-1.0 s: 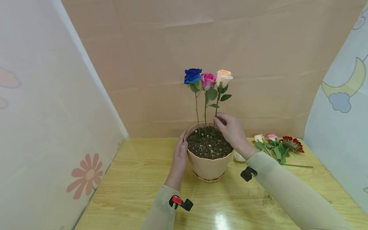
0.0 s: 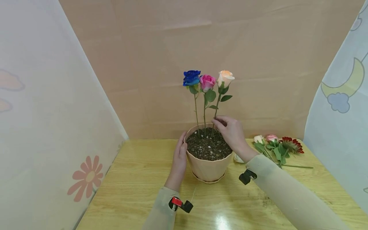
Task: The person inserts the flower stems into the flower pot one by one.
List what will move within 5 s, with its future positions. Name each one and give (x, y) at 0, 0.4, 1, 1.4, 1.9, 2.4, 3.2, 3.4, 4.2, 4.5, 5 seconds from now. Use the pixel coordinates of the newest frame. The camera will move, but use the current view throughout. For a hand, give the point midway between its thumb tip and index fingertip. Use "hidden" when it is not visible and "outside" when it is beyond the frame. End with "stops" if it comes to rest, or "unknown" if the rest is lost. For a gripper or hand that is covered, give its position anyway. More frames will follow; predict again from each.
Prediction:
red gerbera flower: (285, 153) (285, 153) (285, 153) (285, 153) (285, 153) (285, 153) (285, 153) (285, 153) (279, 154) stops
right hand: (216, 121) (216, 120) (230, 122) (249, 128) (268, 134) (282, 145) (287, 160) (285, 162) (285, 164) (285, 165) (291, 165)

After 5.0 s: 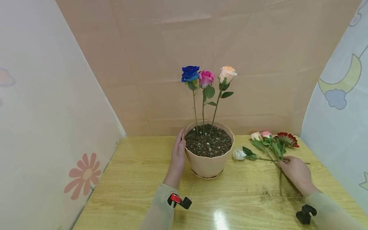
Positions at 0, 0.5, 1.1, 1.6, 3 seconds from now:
red gerbera flower: (282, 149) (287, 146) (286, 130) (280, 116) (227, 89)
right hand: (289, 161) (293, 157) (288, 143) (280, 130) (228, 107)

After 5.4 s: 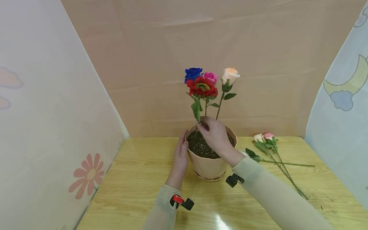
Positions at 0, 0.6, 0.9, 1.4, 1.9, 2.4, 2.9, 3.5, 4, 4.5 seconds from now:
right hand: (199, 124) (197, 124) (198, 124) (197, 124) (200, 124) (228, 122) (258, 129) (280, 143) (289, 156) (286, 163)

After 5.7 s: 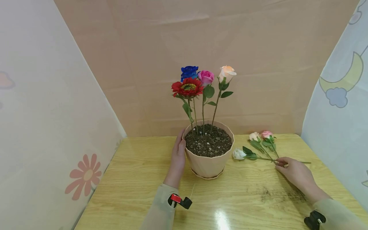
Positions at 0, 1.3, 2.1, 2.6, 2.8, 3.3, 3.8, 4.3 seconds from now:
peach rose with light leaves: (262, 146) (266, 135) (261, 125) (261, 115) (260, 108) (246, 93) (223, 93) (211, 97)
right hand: (282, 165) (280, 157) (265, 146) (259, 139) (256, 134) (241, 119) (222, 115) (211, 117)

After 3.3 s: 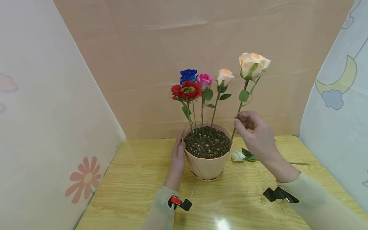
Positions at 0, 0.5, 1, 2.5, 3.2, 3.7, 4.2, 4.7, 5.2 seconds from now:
peach rose with light leaves: (243, 95) (222, 95) (210, 100) (203, 106) stops
right hand: (239, 121) (221, 117) (210, 118) (206, 127) (205, 127) (205, 125) (215, 126) (245, 133) (268, 140)

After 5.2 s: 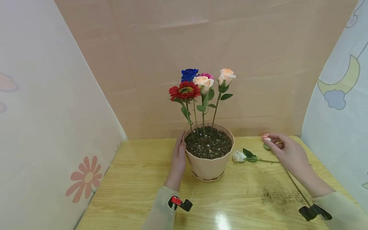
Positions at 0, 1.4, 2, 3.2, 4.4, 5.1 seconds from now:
light pink rose: (267, 142) (267, 142) (267, 142) (267, 142) (274, 147) (275, 149)
right hand: (270, 141) (271, 159) (270, 162) (271, 162) (283, 157) (286, 161)

